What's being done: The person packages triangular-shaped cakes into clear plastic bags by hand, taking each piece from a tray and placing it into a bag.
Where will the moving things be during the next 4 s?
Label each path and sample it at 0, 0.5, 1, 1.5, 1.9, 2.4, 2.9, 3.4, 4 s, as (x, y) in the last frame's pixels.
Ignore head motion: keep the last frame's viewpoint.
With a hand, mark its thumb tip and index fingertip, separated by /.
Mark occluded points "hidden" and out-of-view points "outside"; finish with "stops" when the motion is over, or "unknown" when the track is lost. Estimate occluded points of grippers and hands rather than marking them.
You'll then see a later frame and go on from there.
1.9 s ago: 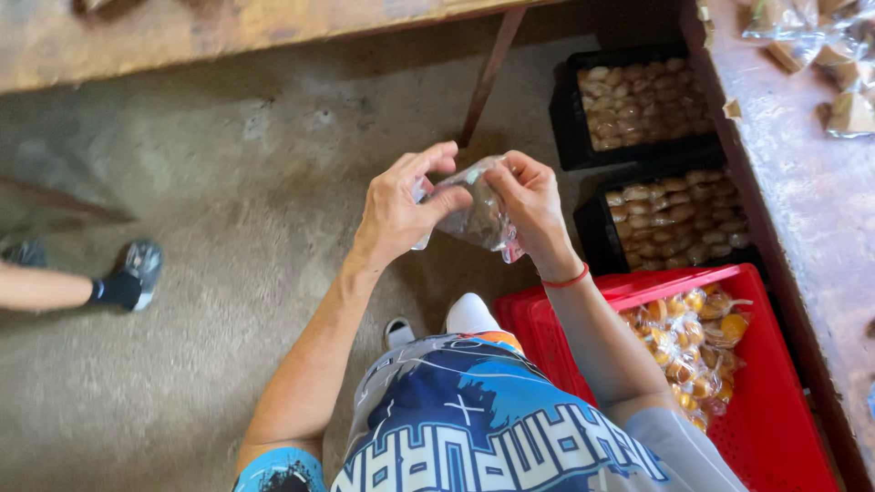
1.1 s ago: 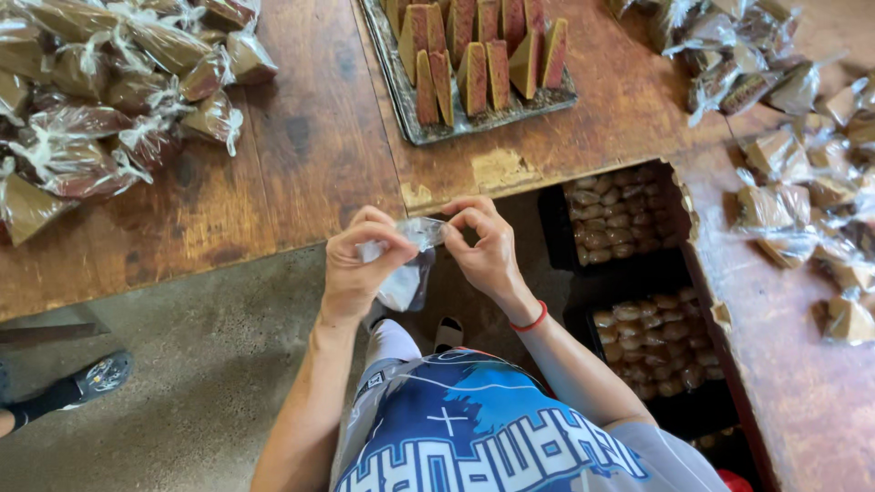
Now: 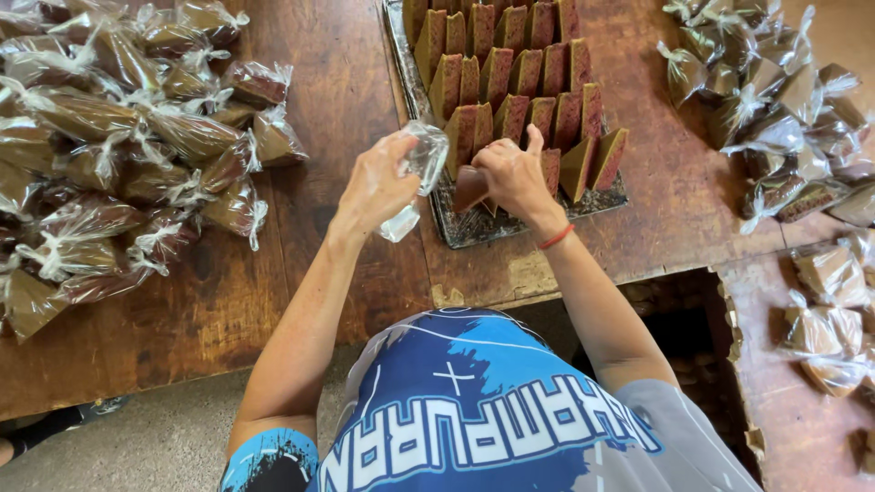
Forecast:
bunch of clear plastic bags: (398, 223) (386, 215) (461, 237) (420, 217) (412, 194) (365, 191) (382, 220) (354, 216) (375, 247)
clear plastic bag: (425, 153) (400, 149) (483, 143) (444, 121) (418, 133) (423, 141) (456, 165) (406, 199) (420, 212)
triangular cake slice: (470, 187) (502, 152) (543, 79) (499, 74) (426, 105) (430, 166) (458, 164) (407, 205) (420, 216)
left hand: (414, 170)/(415, 132) (392, 171)/(389, 131) (468, 184)/(459, 136) (424, 156)/(420, 122) (422, 141)/(427, 92) (398, 137)/(390, 103) (378, 170)/(364, 145) (378, 143)/(366, 162) (396, 188)/(399, 196)
right hand: (484, 168)/(477, 166) (525, 164)/(515, 137) (550, 94)/(551, 67) (520, 98)/(508, 73) (457, 144)/(434, 116) (449, 160)/(456, 152) (457, 141)/(448, 139) (400, 184)/(390, 177) (396, 168)/(392, 165)

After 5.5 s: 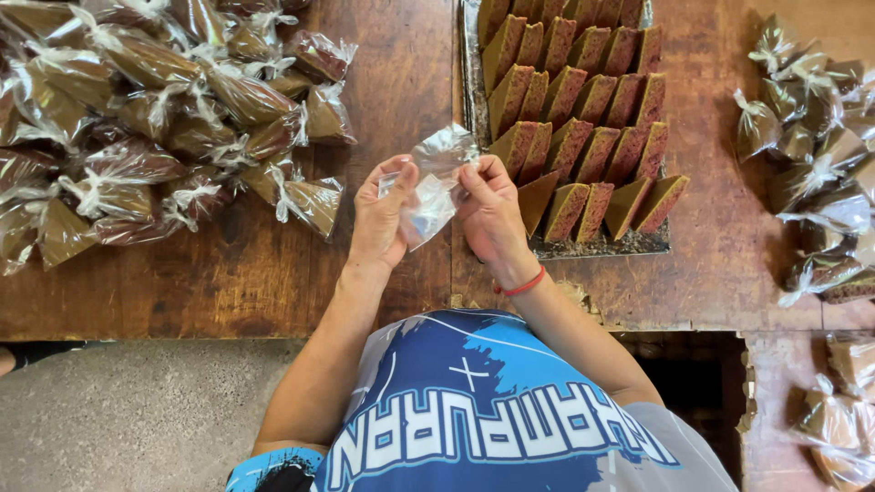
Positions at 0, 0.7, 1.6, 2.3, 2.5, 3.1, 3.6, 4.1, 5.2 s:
bunch of clear plastic bags: (422, 216) (433, 224) (442, 229) (458, 209) (474, 208) (400, 227) (415, 210) hidden hidden
clear plastic bag: (444, 153) (479, 173) (474, 162) (474, 182) (482, 181) (435, 176) (457, 165) (462, 185) (485, 232)
triangular cake slice: (511, 146) (511, 146) (511, 146) (511, 146) (511, 146) (521, 130) (460, 167) (460, 199) (488, 236)
left hand: (412, 173)/(405, 156) (442, 179)/(444, 171) (452, 178)/(453, 178) (451, 196)/(462, 171) (456, 213)/(471, 175) (415, 187)/(428, 148) (443, 172)/(460, 125) (426, 161)/(424, 138) (454, 199)/(456, 193)
right hand: (469, 169)/(472, 169) (463, 191)/(490, 175) (470, 187)/(491, 177) (490, 195)/(496, 193) (494, 186)/(501, 176) (544, 143)/(559, 130) (478, 176)/(471, 171) (484, 169)/(490, 169) (470, 188)/(467, 190)

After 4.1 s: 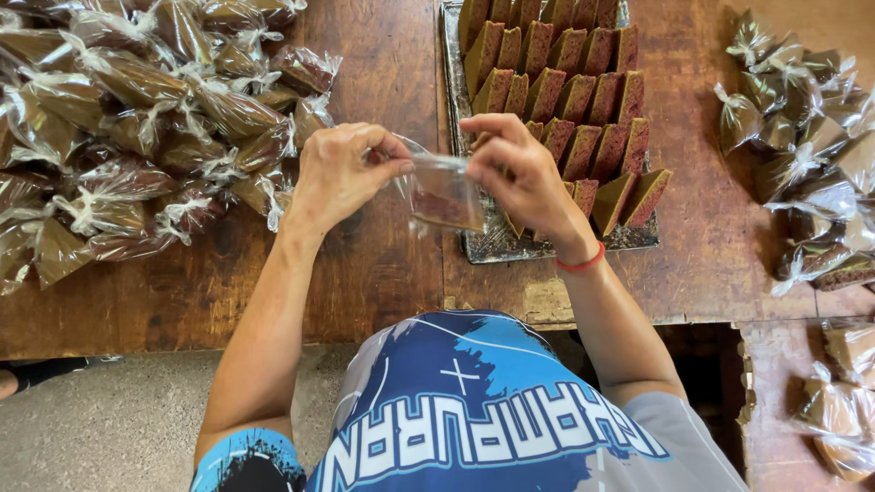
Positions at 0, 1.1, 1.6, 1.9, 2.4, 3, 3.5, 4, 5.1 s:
bunch of clear plastic bags: hidden hidden (428, 259) (352, 237) (453, 230) (444, 259) (429, 282) (391, 259) hidden
clear plastic bag: (442, 191) (466, 241) (433, 212) (374, 207) (395, 160) stops
triangular cake slice: (444, 205) (474, 239) (422, 214) (393, 200) (379, 170) stops
clear plastic bag: hidden hidden hidden hidden (472, 198) (499, 232) (455, 237) (423, 215) (443, 211)
triangular cake slice: (514, 221) (514, 221) (514, 221) (514, 221) (514, 221) (514, 221) (514, 221) (509, 212) (454, 208)
left hand: (410, 169)/(407, 146) (439, 205)/(440, 199) (438, 211)/(436, 204) (349, 192)/(345, 185) (458, 186)/(446, 159) (462, 216)/(469, 194) (425, 230)/(431, 201) (399, 216)/(414, 185) (424, 207)/(440, 157)
right hand: (466, 173)/(472, 173) (456, 192)/(454, 195) (455, 210)/(452, 202) (454, 221)/(458, 173) (500, 184)/(497, 187) (541, 181)/(534, 187) (479, 227)/(488, 230) (532, 208)/(504, 176) (453, 200)/(453, 190)

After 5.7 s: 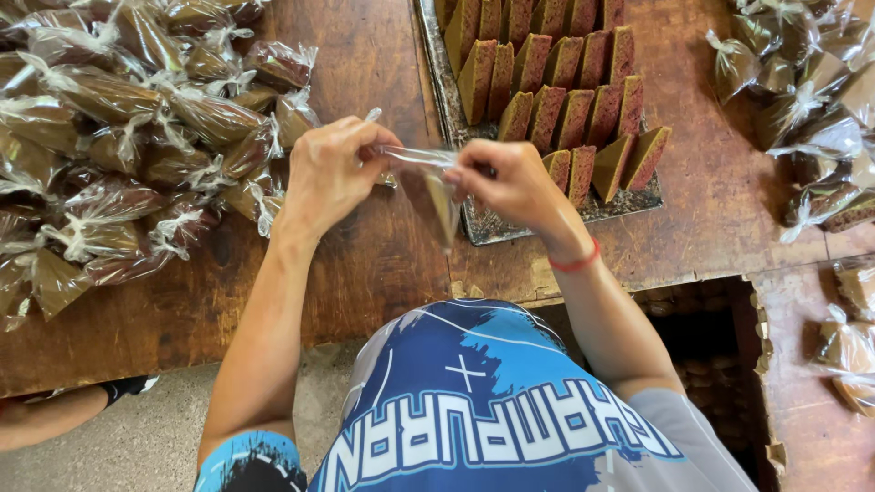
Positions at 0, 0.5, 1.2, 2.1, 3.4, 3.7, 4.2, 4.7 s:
bunch of clear plastic bags: hidden hidden hidden (458, 294) (654, 233) (642, 249) (666, 272) (675, 269)
clear plastic bag: (431, 184) (414, 142) (403, 196) (418, 191) stops
triangular cake slice: (440, 205) (416, 127) hidden (411, 192) stops
clear plastic bag: hidden hidden hidden (474, 265) (715, 184) (676, 189) (704, 240) (681, 202)
left hand: (392, 163)/(394, 146) (396, 163)/(392, 157) (412, 197)/(410, 192) (472, 241)/(462, 211) (693, 165)/(663, 125) (652, 186)/(647, 188) (683, 209)/(669, 223) (673, 210)/(667, 211)
right hand: (446, 170)/(447, 170) (445, 183)/(440, 174) (434, 199)/(427, 192) (461, 276)/(451, 247) (701, 144)/(692, 155) (677, 151)/(676, 158) (713, 208)/(717, 213) (697, 204)/(714, 189)

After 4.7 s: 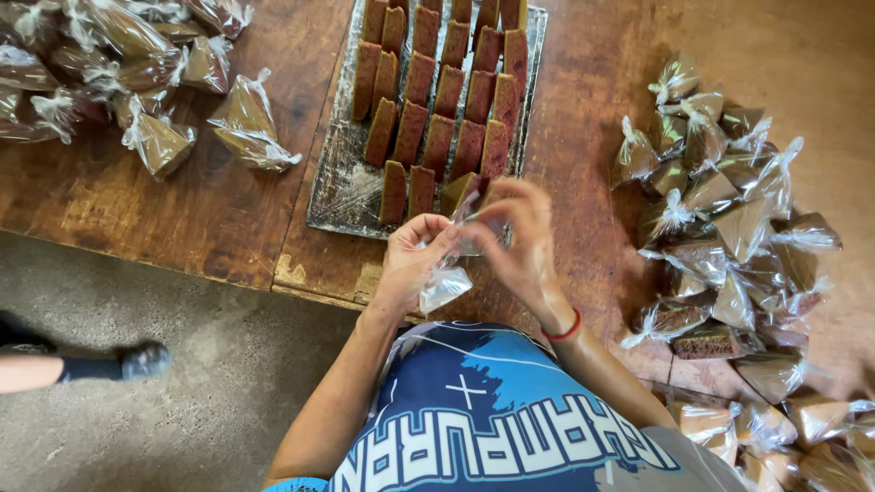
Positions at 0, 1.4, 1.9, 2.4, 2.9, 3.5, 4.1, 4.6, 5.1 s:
bunch of clear plastic bags: (443, 288) (433, 226) (423, 238) (413, 249) (480, 203) (442, 246) (392, 265) (415, 252) (358, 254)
clear plastic bag: (462, 225) (463, 197) (454, 193) (475, 214) (488, 172) (512, 164) (467, 230) (454, 210) (357, 155)
triangular cake slice: (503, 187) (503, 187) (496, 196) (492, 170) (478, 179) (507, 169) (467, 237) (461, 216) (358, 153)
left hand: (457, 231)/(456, 233) (454, 212)/(457, 204) (424, 220)/(433, 173) (468, 203)/(467, 156) (467, 184)/(489, 130) (450, 197)/(444, 173) (462, 200)/(469, 213) (451, 190)/(449, 194) (380, 170)/(381, 170)
right hand: (469, 231)/(486, 221) (495, 222)/(496, 198) (498, 204)/(517, 157) (517, 192)/(528, 175) (496, 201)/(496, 179) (539, 195)/(530, 179) (466, 177)/(458, 172) (452, 190)/(444, 177) (445, 210)/(453, 192)

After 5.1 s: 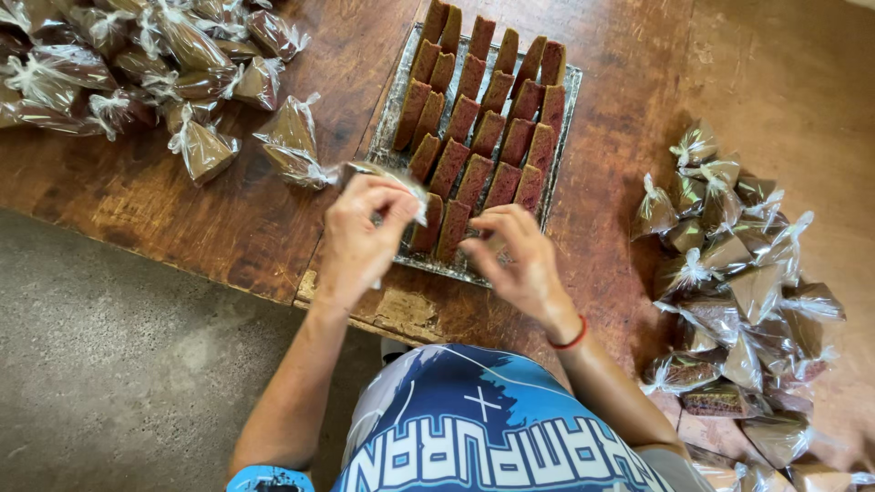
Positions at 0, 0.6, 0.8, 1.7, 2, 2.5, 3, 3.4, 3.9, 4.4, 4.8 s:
bunch of clear plastic bags: (379, 277) (313, 226) (431, 255) (452, 247) (437, 287) (454, 303) (457, 317) (440, 305) (420, 292) (431, 289) hidden
clear plastic bag: (387, 184) (329, 148) (360, 52) stops
triangular cake slice: (387, 182) (326, 144) (346, 46) stops
clear plastic bag: hidden hidden hidden (522, 241) (516, 251) (488, 252) (469, 253) (455, 220) (464, 223) stops
triangular cake slice: (515, 222) (515, 222) (515, 222) (515, 222) (515, 222) (515, 222) (506, 231) (501, 236) (535, 199) (512, 204) (505, 195)
left hand: (409, 200)/(409, 200) (318, 155)/(314, 154) (448, 218)/(436, 164) (449, 208)/(433, 213) (465, 225)/(478, 216) (488, 250)/(489, 246) (476, 250)/(475, 253) (429, 223)/(444, 210) (442, 233)/(451, 196) (466, 235)/(484, 175) (472, 228)/(494, 172)
right hand: (465, 243)/(474, 227) (467, 270)/(463, 251) (479, 245)/(472, 227) (577, 216)/(570, 224) (546, 226)/(552, 230) (505, 237)/(514, 215) (482, 266)/(487, 263) (518, 239)/(507, 213) (552, 226)/(566, 210) (509, 243)/(502, 223) (492, 244)/(480, 219)

